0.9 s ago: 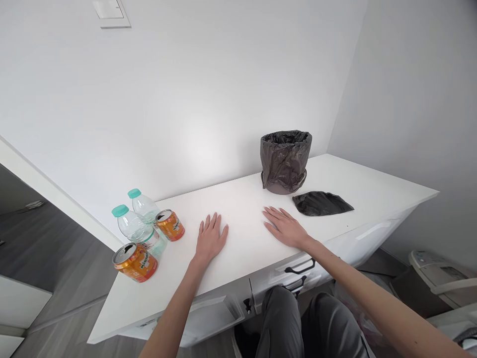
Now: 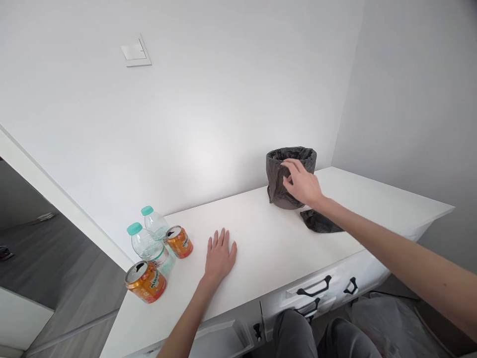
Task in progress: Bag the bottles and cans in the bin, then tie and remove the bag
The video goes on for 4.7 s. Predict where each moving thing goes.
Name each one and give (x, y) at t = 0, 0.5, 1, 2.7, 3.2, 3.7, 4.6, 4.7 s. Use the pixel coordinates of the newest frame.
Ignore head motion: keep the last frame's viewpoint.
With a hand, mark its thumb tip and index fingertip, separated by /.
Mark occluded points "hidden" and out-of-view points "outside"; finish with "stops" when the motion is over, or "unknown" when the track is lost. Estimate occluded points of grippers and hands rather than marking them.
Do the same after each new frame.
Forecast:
mauve plastic bin: (288, 180) (285, 180) (259, 206) (255, 224) stops
translucent black bin liner: (288, 175) (285, 176) (258, 201) (257, 211) stops
left hand: (234, 243)/(229, 232) (233, 244)/(228, 233) (233, 244)/(229, 232) (141, 227)/(128, 218) unknown
right hand: (286, 181)/(280, 168) (282, 167)/(283, 164) (273, 198)/(272, 198) (297, 225)/(294, 228) (292, 233)/(291, 236) stops

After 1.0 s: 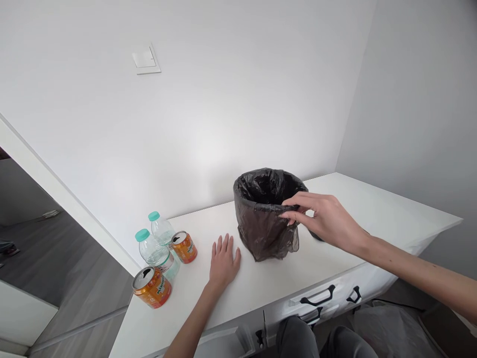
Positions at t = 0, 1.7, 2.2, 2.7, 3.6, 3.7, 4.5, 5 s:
mauve plastic bin: (268, 217) (261, 232) stops
clear bottle with teal cap: (162, 231) (162, 231) (162, 231) (162, 231) (162, 231) (162, 231) (207, 172) (271, 204)
left hand: (238, 250)/(234, 237) (151, 235)/(138, 224) unknown
right hand: (284, 211)/(281, 210) (303, 234)/(300, 236) (298, 242)/(297, 244) stops

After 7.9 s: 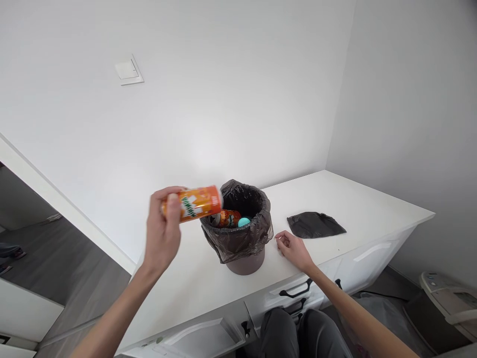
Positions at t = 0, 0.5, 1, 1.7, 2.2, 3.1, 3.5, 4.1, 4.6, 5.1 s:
translucent black bin liner: (238, 224) (238, 224) (238, 224) (238, 224) (231, 226) (210, 233) (215, 226) (219, 230) (211, 217) (215, 216)
orange soda can: (183, 232) (236, 217) (236, 217) (236, 217) (236, 217) (236, 217) hidden hidden hidden hidden

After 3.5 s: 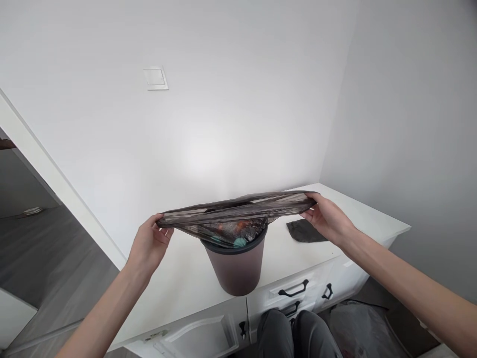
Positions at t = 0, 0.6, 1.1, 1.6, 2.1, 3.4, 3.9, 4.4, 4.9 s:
translucent black bin liner: (236, 218) (236, 222) (231, 210) (231, 211) (227, 204) (227, 210) (228, 207) (225, 214) (225, 212)
left hand: (165, 215)/(161, 216) (191, 234)/(203, 230) (201, 187)/(208, 191) (210, 189)/(207, 186) (210, 173)/(201, 171) (232, 193)/(214, 155) (224, 203)/(221, 199) (221, 199)/(222, 202) (213, 168)/(229, 201)
right hand: (302, 194)/(303, 194) (285, 253)/(276, 238) (260, 181)/(254, 184) (249, 178)/(252, 180) (243, 166)/(244, 163) (207, 180)/(204, 192) (217, 166)/(216, 181) (236, 197)/(229, 197) (244, 174)/(235, 181)

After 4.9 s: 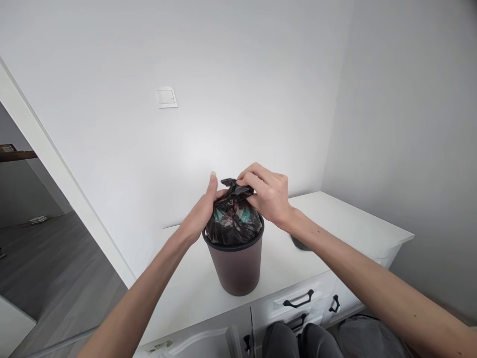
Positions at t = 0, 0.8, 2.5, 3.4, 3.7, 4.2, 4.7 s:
mauve plastic bin: (236, 254) (236, 254) (235, 245) (236, 237) (236, 239) (236, 235) (238, 223)
translucent black bin liner: (233, 218) (228, 223) hidden (294, 208) stops
left hand: (224, 178)/(237, 207) (214, 187)/(217, 199) (234, 260)/(230, 248) (236, 253)/(231, 243) (238, 255)/(230, 243) (240, 248)/(232, 238) (244, 232)/(238, 213)
right hand: (250, 183)/(242, 189) (253, 220)/(234, 212) unknown

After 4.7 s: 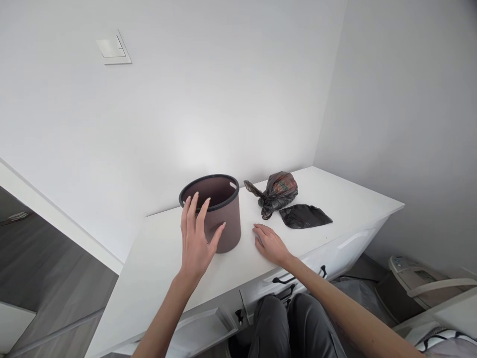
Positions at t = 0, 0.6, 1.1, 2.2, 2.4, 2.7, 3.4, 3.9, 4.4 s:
folded black trash bag: (305, 216) (305, 216) (305, 216) (307, 216) (300, 223) (279, 250) (289, 338) (272, 309) (282, 300)
left hand: (221, 223)/(211, 201) (217, 259)/(207, 247) (219, 261)/(213, 250) (210, 259)/(211, 257) (210, 260)/(211, 258) (217, 266)/(217, 264) (259, 307)/(260, 320) (226, 290)/(231, 281) (211, 275)/(211, 265)
right hand: (259, 238)/(252, 231) (260, 238)/(253, 231) (260, 238)/(253, 231) (295, 231)/(294, 223) (294, 235)/(291, 232) (287, 247)/(285, 246) (294, 279)/(285, 273) (328, 282)/(293, 277) (308, 292)/(293, 276)

